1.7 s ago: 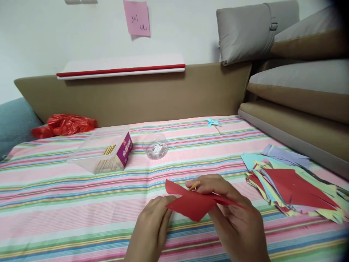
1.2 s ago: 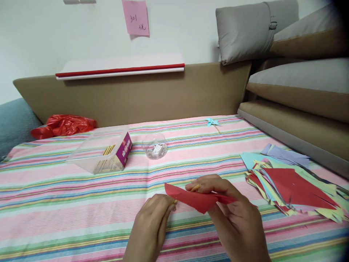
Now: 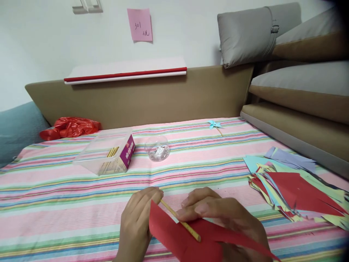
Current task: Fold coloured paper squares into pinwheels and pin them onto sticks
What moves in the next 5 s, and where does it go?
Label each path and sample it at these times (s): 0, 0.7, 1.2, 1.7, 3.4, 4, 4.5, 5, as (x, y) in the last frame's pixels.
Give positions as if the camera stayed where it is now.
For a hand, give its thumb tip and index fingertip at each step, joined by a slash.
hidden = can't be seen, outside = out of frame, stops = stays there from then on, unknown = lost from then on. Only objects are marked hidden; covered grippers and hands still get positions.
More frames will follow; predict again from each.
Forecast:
red paper pinwheel on a stick: (195, 237) (203, 197) (204, 186) (150, 159) (203, 124) stops
red paper pinwheel sheet: (300, 193) (300, 193) (300, 193) (300, 193) (300, 193) (300, 193) (291, 191) (296, 194)
left hand: (156, 207)/(163, 197) (160, 204)/(172, 200) (170, 209)/(177, 209) (169, 194)/(174, 203) (170, 188)/(176, 198) (182, 196)/(183, 212) (194, 223)/(192, 242) (198, 243)/outside
right hand: (198, 248)/(199, 217) (201, 197)/(197, 190) (203, 186)/(199, 172) (172, 200)/(171, 217) (211, 137)/(214, 138) (281, 192)/(278, 174) (281, 190)/(284, 178) (281, 191)/(281, 179)

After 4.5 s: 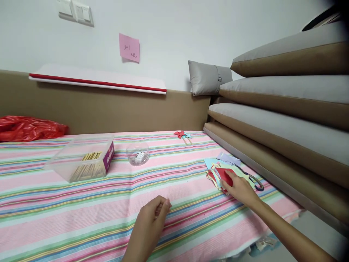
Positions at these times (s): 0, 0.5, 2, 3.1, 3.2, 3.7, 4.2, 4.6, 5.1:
red paper pinwheel sheet: (226, 176) (228, 177) (245, 157) (144, 180) (142, 176) (145, 177) (148, 172) stops
left hand: (172, 198)/(170, 214) (175, 203)/(174, 221) (189, 256)/outside (147, 177)/(151, 173) (144, 175)/(149, 172) (148, 178)/(153, 183) (150, 177)/(156, 177) (152, 179)/(155, 188) (155, 179)/(156, 189)
right hand: (223, 179)/(226, 172) (223, 179)/(225, 173) (247, 159)/(242, 151) (162, 171)/(162, 160) (161, 174)/(164, 162) (166, 179)/(159, 170) (159, 181)/(156, 187) (157, 180)/(159, 186) (156, 180)/(158, 186)

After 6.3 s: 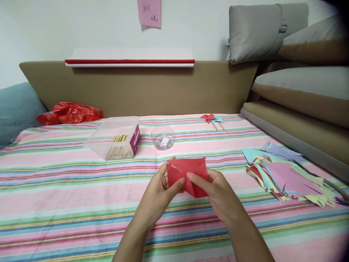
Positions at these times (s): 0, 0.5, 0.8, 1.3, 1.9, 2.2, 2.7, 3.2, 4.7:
red paper pinwheel sheet: (187, 175) (188, 163) (185, 165) (184, 166) (182, 166) (167, 162) (174, 163) (178, 164) (190, 169)
left hand: (187, 177)/(177, 157) (190, 170)/(189, 176) (186, 168)/(185, 177) (185, 168)/(185, 172) (182, 168)/(181, 170) (167, 163)/(167, 165) (174, 167)/(172, 171) (179, 170)/(176, 177) (182, 172)/(180, 169)
right hand: (189, 171)/(185, 175) (192, 161)/(188, 159) (188, 163)/(183, 162) (188, 165)/(183, 164) (186, 165)/(182, 167) (190, 173)/(186, 160) (183, 172)/(181, 174) (184, 170)/(184, 175) (190, 170)/(185, 169)

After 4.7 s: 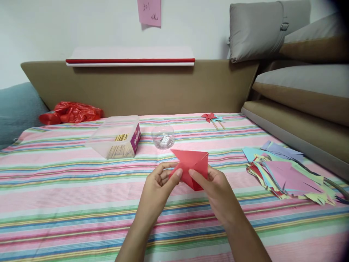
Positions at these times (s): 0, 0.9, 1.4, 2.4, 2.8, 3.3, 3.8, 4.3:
red paper pinwheel sheet: (190, 167) (176, 163) (173, 164) (181, 166) (181, 167) (186, 175) (191, 163) (181, 164)
left hand: (182, 170)/(180, 167) (174, 163)/(173, 173) (170, 162)/(170, 170) (182, 168)/(181, 175) (181, 166)/(174, 181) (187, 176)/(172, 190) (187, 171)/(185, 169) (179, 166)/(179, 173)
right hand: (190, 168)/(185, 167) (197, 161)/(194, 159) (182, 181)/(177, 182) (185, 170)/(186, 174) (187, 169)/(195, 159) (188, 176)/(184, 178) (192, 163)/(188, 161) (183, 166)/(180, 164)

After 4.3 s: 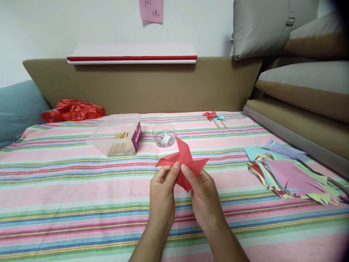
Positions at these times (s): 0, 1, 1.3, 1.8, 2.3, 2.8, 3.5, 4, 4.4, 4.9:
red paper pinwheel sheet: (182, 162) (180, 162) (181, 163) (182, 163) (182, 164) (182, 166) (185, 168) (183, 169) (178, 175) (174, 174)
left hand: (180, 163)/(180, 171) (180, 164)/(178, 174) (182, 165)/(179, 175) (183, 166)/(180, 178) (184, 167)/(179, 178) (181, 168)/(175, 182) (185, 170)/(182, 180) (183, 170)/(178, 179) (178, 176)/(173, 187) (175, 175)/(164, 190)
right hand: (184, 164)/(180, 162) (187, 169)/(187, 172) (186, 168)/(188, 173) (187, 168)/(189, 173) (185, 168)/(189, 175) (188, 170)/(187, 169) (187, 171)/(183, 165) (186, 171)/(181, 169) (180, 173)/(174, 171) (176, 174)/(171, 173)

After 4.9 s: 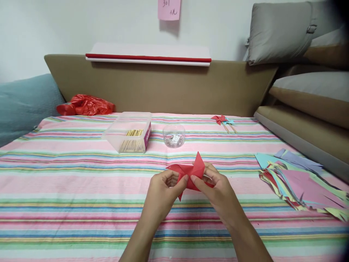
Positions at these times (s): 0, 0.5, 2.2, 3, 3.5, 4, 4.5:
red paper pinwheel sheet: (189, 174) (189, 173) (130, 148) (145, 146) (172, 153) (176, 155) (193, 162)
small metal pin: hidden hidden hidden hidden hidden (220, 172) (203, 165)
left hand: (191, 175)/(179, 189) (191, 174)/(184, 183) (127, 149)/(126, 157) (144, 147)/(141, 153) (173, 154)/(166, 159) (177, 157)/(170, 162) (194, 165)/(187, 175)
right hand: (192, 173)/(186, 173) (193, 173)/(189, 175) (170, 136)/(171, 132) (222, 166)/(218, 171) (212, 183)/(210, 170) (224, 175)/(217, 172) (212, 168)/(207, 169)

